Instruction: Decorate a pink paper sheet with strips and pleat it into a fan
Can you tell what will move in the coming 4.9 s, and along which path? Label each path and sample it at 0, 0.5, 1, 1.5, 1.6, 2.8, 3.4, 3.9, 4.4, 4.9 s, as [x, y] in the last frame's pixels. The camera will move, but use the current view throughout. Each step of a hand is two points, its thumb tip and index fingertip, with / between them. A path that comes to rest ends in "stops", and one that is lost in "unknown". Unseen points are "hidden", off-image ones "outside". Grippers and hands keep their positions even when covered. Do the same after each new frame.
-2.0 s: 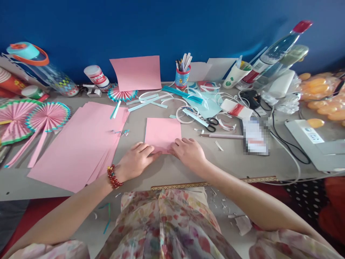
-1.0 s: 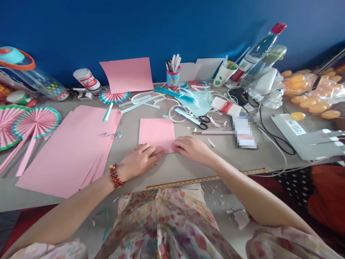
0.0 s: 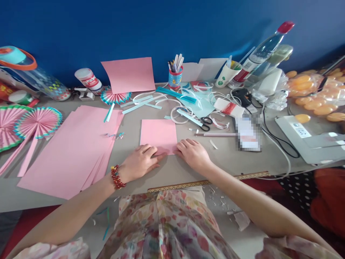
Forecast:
left hand: [159, 165]/[166, 155] [158, 165]/[166, 154] [146, 182]/[147, 153] [142, 173]/[143, 152] [134, 164]/[134, 150] [149, 160]/[149, 161] [150, 157]/[151, 158] [150, 152]/[149, 155] stops
right hand: [176, 150]/[179, 150] [176, 162]/[172, 154] [177, 174]/[172, 152] [164, 156]/[162, 154] [162, 154]/[162, 155] [172, 156]/[170, 158] [162, 157]/[165, 157] [160, 153]/[164, 151] stops

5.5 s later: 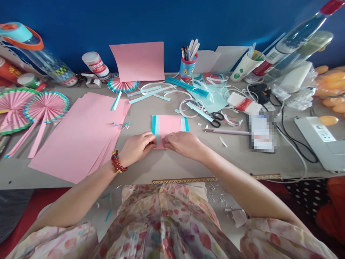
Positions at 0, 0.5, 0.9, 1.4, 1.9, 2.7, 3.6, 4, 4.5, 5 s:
left hand: [155, 143]/[155, 146] [156, 144]/[154, 146] [155, 144]/[154, 146] [156, 146]/[158, 146] [156, 149]/[157, 150] [156, 149]/[157, 151] [154, 150]/[170, 148] stops
right hand: [167, 144]/[169, 145] [166, 144]/[169, 145] [167, 143]/[170, 144] [167, 143]/[171, 144] [175, 142]/[182, 144] [175, 144]/[181, 146] [186, 144]/[191, 146] [185, 143]/[191, 146] [184, 145]/[190, 144] [188, 143]/[191, 144]

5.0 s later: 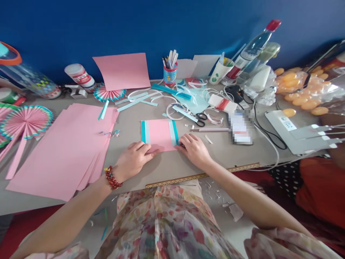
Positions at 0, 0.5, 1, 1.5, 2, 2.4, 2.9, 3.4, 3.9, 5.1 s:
pink paper sheet with teal strips: [160, 135] [160, 134] [159, 135] [158, 136] [171, 140] [153, 139] [156, 139] [159, 135] stops
left hand: [145, 154]/[162, 149] [144, 154]/[157, 147] [146, 177]/[146, 150] [127, 160]/[131, 152] [148, 153]/[159, 142] [151, 144]/[154, 141] [149, 154]/[149, 156] [145, 150]/[146, 151] [145, 146]/[144, 148] [146, 148]/[144, 151]
right hand: [177, 143]/[180, 144] [179, 163]/[175, 146] [179, 164]/[175, 146] [163, 152]/[161, 153] [158, 160]/[156, 156] [164, 155]/[159, 151] [165, 155]/[163, 154] [159, 150]/[160, 151] [152, 146]/[156, 143] [154, 146]/[153, 147]

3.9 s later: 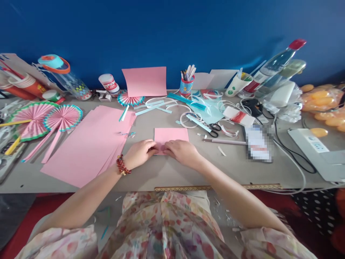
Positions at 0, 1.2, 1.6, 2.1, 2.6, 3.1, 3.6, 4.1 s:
left hand: [157, 150]/[156, 152] [158, 153]/[156, 155] [158, 153]/[156, 155] [158, 153]/[156, 155] [158, 154]/[155, 155] [158, 154]/[156, 155] [158, 154]/[157, 154] [160, 158]/[161, 158]

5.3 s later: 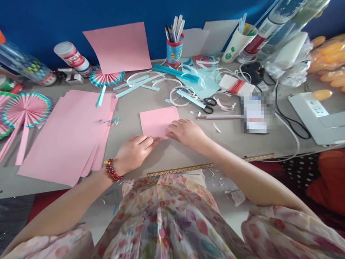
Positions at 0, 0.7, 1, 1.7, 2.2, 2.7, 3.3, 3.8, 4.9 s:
pink paper sheet with teal strips: [160, 123] [160, 123] [161, 122] [161, 121] [161, 122] [161, 123] [160, 124] [170, 122] [162, 123]
left hand: [151, 149]/[161, 142] [166, 154]/[167, 139] [167, 153]/[170, 139] [171, 156]/[176, 136] [171, 154]/[173, 137] [159, 170]/[159, 139] [153, 160]/[153, 136] [160, 143]/[165, 127] [149, 142]/[151, 144]
right hand: [167, 134]/[171, 132] [180, 130]/[183, 132] [182, 128]/[184, 131] [179, 131]/[183, 130] [183, 147]/[180, 130] [181, 151]/[180, 129] [168, 141]/[167, 140] [160, 141]/[159, 140] [166, 142]/[164, 141]

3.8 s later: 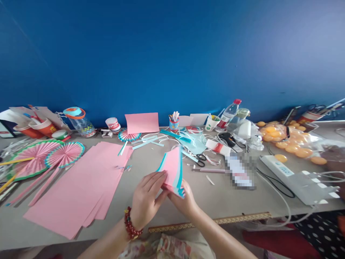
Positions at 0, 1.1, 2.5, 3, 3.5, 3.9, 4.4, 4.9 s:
pink paper sheet with teal strips: [172, 171] [165, 172] [165, 169] stops
left hand: [165, 188]/[170, 174] [154, 189]/[155, 192] [154, 181]/[154, 184] stops
right hand: [165, 186]/[164, 186] [169, 191]/[167, 189] [160, 179]/[161, 181] stops

